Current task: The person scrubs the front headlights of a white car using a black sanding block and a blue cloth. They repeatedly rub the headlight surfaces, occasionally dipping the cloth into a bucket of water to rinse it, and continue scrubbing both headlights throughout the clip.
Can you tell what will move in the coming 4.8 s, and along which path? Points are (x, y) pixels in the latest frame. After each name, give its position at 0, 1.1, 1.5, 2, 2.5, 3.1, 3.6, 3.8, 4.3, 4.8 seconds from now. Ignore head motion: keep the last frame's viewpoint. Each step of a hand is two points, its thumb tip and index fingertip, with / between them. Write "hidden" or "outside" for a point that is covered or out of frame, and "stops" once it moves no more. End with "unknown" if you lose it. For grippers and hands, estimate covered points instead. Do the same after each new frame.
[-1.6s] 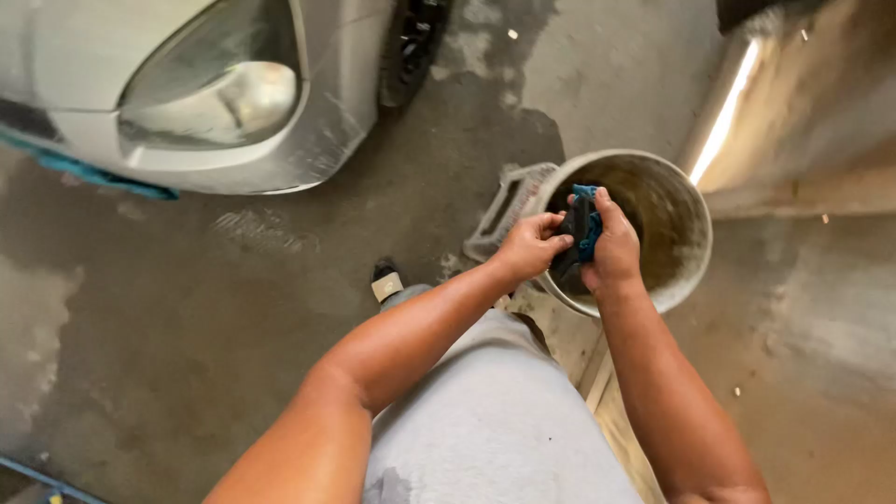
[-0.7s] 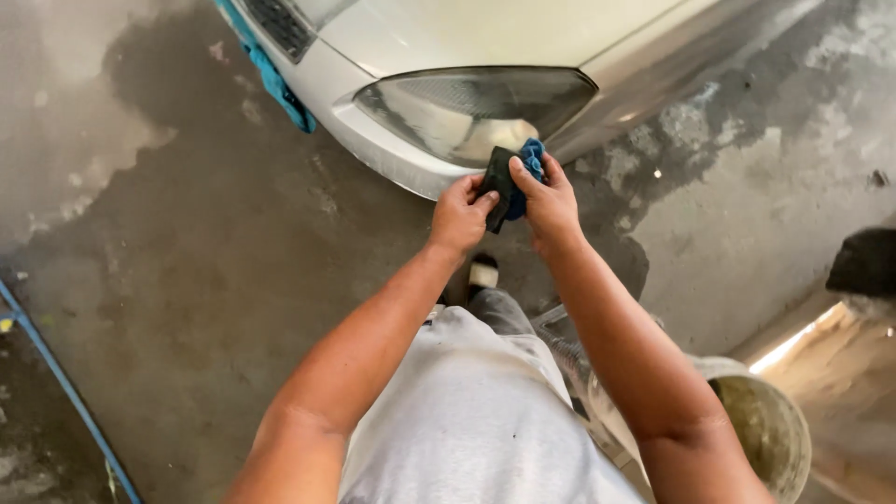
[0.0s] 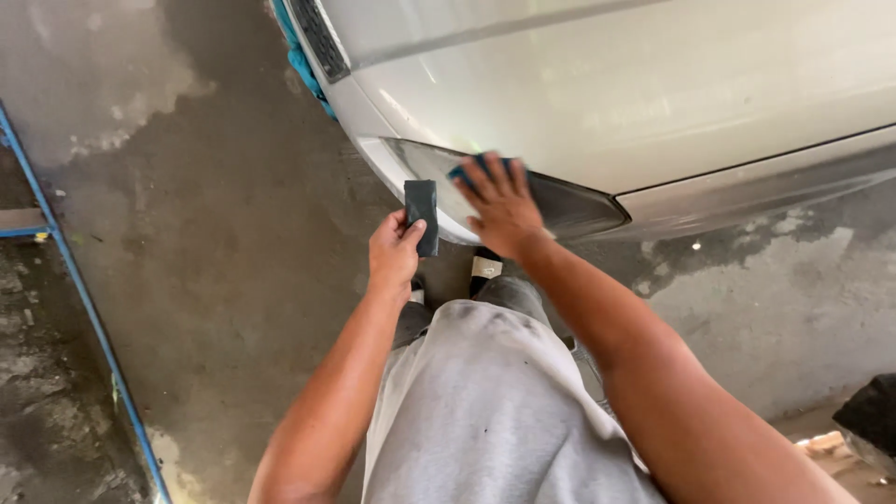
black sanding block: (421, 217) (403, 130) (427, 149) (435, 133) (400, 160) (386, 173) (457, 256) (463, 287) (452, 298) (435, 290)
blue cloth: (480, 171) (449, 162) (604, 214) (476, 175) (404, 138) (406, 150) (479, 157) (518, 190) (553, 243) (492, 195)
left hand: (421, 222)/(420, 212) (397, 133)/(409, 124) (417, 149)/(433, 143) (427, 131)/(443, 129) (386, 152)/(409, 156) (394, 148)/(399, 167) (465, 169)/(479, 147) (466, 189)/(510, 187) (507, 204)/(534, 240) (474, 158)/(498, 191)
right hand: (468, 219)/(457, 176) (411, 184)/(455, 159) (582, 190)/(627, 222) (459, 199)/(481, 167) (402, 157)/(406, 149) (394, 173)/(405, 164) (467, 257)/(469, 248) (469, 289)/(475, 283) (451, 300)/(463, 295) (435, 293)/(445, 287)

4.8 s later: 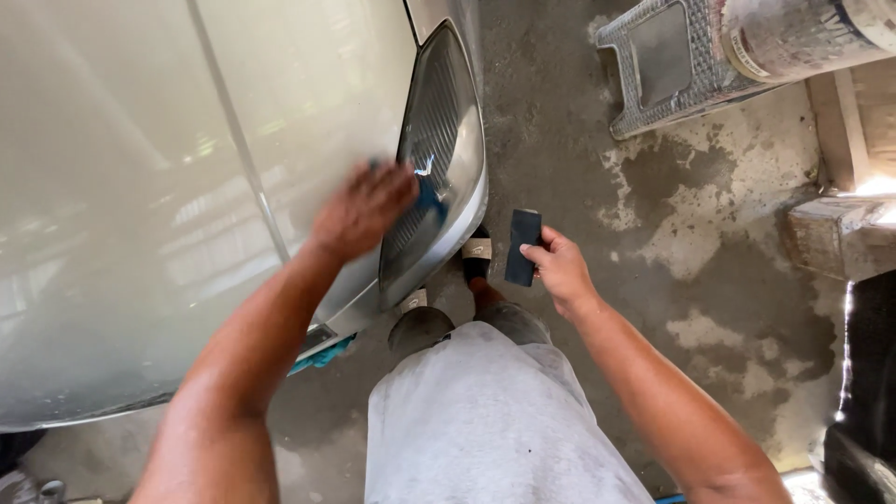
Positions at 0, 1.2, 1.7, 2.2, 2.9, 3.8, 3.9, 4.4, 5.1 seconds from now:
black sanding block: (522, 246) (429, 144) (418, 161) (436, 75) (429, 130) (422, 156) (431, 89) (422, 152) (439, 83)
blue cloth: (417, 189) (324, 67) (341, 58) stops
left hand: (380, 211)/(413, 183) (350, 125)/(317, 58) (362, 121)/(330, 53) stops
right hand: (525, 247)/(519, 236) (421, 160)/(430, 148) (410, 183)/(418, 156) (431, 103)/(434, 69) (418, 148)/(420, 116) (393, 178)/(432, 141) (412, 107)/(449, 69) (390, 175)/(434, 137) (420, 104)/(460, 68)

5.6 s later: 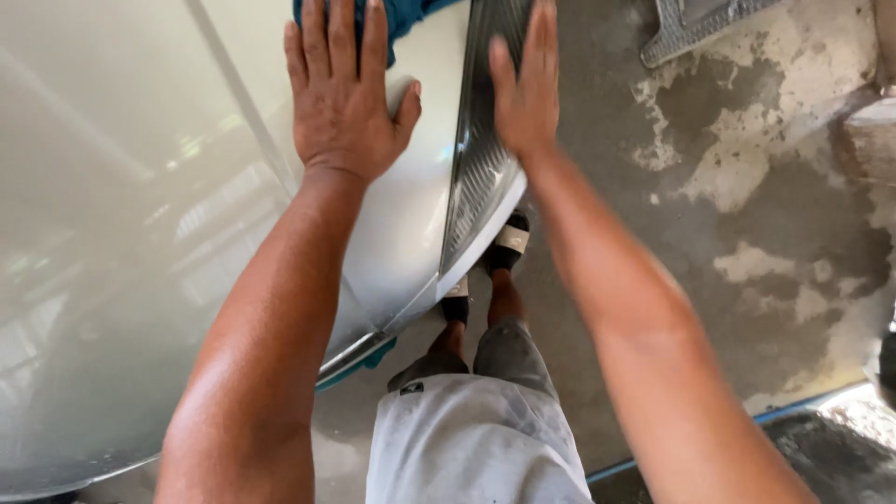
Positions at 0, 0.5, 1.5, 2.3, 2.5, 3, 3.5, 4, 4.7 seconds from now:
black sanding block: (515, 45) (488, 59) (470, 173) (478, 35) (466, 145) (495, 31) (506, 4) (496, 158) (597, 171)
blue cloth: (384, 13) (390, 14) (384, 8) (380, 13) (385, 10) (383, 13) (388, 13) (432, 105) hidden
left hand: (414, 89)/(373, 8) (413, 85)/(371, 5) (412, 81)/outside (411, 83)/outside (413, 84)/(370, 3) (412, 92)/(369, 12) (409, 80)/outside (460, 188)/(421, 123) (548, 136)/(544, 82)
right hand: (495, 54)/(538, 4) (448, 94)/(505, 32) (427, 213)/(475, 153) (440, 77)/(491, 9) (425, 183)/(478, 114) (466, 69)/(518, 9) (498, 12)/outside (500, 179)/(509, 134) (593, 189)/(597, 155)

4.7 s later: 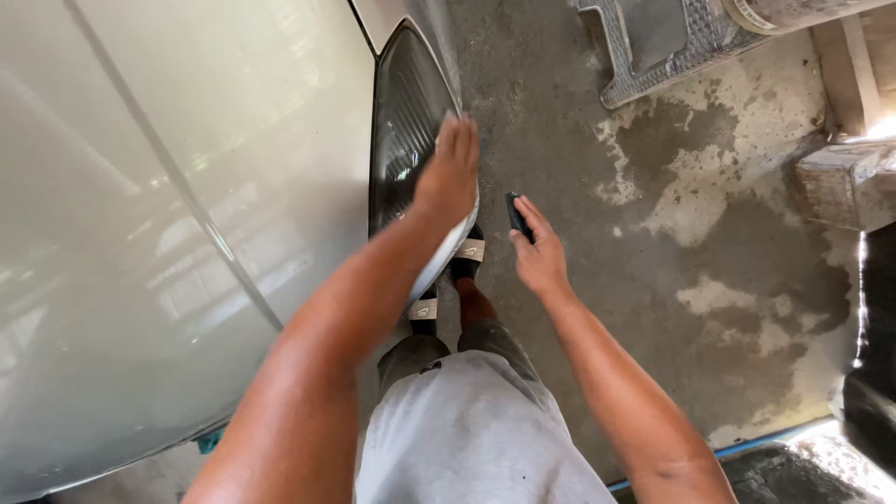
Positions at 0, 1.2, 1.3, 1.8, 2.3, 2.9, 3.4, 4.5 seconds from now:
black sanding block: (518, 216) (482, 256) (461, 252) (389, 252) (387, 203) (393, 246) (394, 245) (386, 222)
blue cloth: hidden (375, 210) (340, 142) (290, 99) stops
left hand: (471, 183)/(467, 136) (379, 271)/(375, 216) (355, 206)/(327, 146) (318, 155)/(272, 96) stops
right hand: (514, 232)/(518, 201) (476, 269)/(484, 237) (458, 267)/(466, 233) (355, 290)/(390, 247) (343, 238)/(388, 186) (357, 283)/(400, 238) (358, 279)/(405, 230) (351, 264)/(392, 207)

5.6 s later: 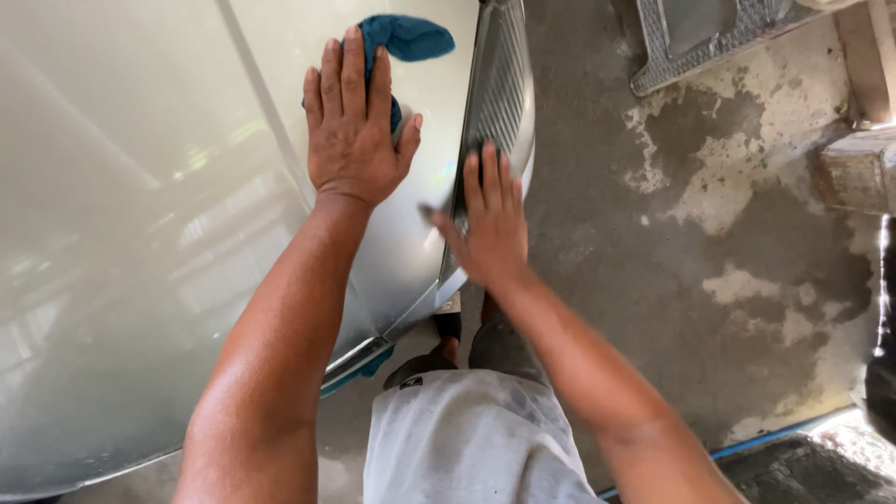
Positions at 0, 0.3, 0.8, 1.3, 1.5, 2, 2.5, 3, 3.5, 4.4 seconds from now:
black sanding block: (477, 168) (490, 54) (480, 96) (470, 192) (503, 33) (493, 19) (491, 35) (495, 38) (516, 79) (527, 167)
blue cloth: (391, 48) (391, 46) (394, 47) (391, 45) (391, 45) (390, 44) (390, 47) (392, 47) (391, 49) (465, 8)
left hand: (415, 112)/(375, 46) (416, 114)/(377, 49) (416, 111)/(376, 46) (419, 114)/(380, 49) (416, 114)/(377, 45) (415, 114)/(376, 48) (414, 116)/(375, 52) (412, 115)/(374, 48) (409, 116)/(370, 50) (485, 78)/(449, 3)
right hand: (435, 216)/(476, 155) (444, 103)/(496, 39) (441, 130)/(486, 67) (433, 231)/(475, 177) (477, 56)/(529, 7) (461, 40)/outside (453, 69)/(502, 9) (460, 67)/(509, 11) (497, 75)/(529, 34) (519, 182)/(529, 149)

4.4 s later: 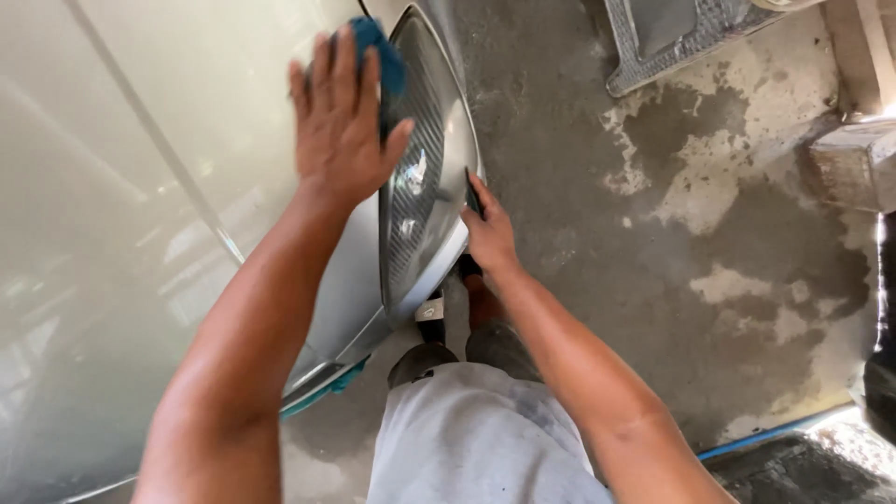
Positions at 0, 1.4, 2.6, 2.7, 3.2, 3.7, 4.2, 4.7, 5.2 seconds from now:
black sanding block: (473, 195) (463, 188) (464, 127) (461, 158) (465, 151) (462, 158) (467, 166) (480, 151) (471, 98)
blue cloth: (375, 56) (386, 75) (385, 72) (385, 73) (385, 73) (385, 72) stops
left hand: (404, 121)/(360, 52) (400, 132)/(377, 79) (406, 136)/(379, 73) stops
right hand: (465, 210)/(476, 176) (461, 207)/(466, 172) (465, 147)/(471, 115) (453, 176)/(465, 144) (463, 161)/(466, 137) (457, 177)/(458, 151) (466, 185)/(470, 161) (482, 166)/(482, 142) (474, 116)/(471, 92)

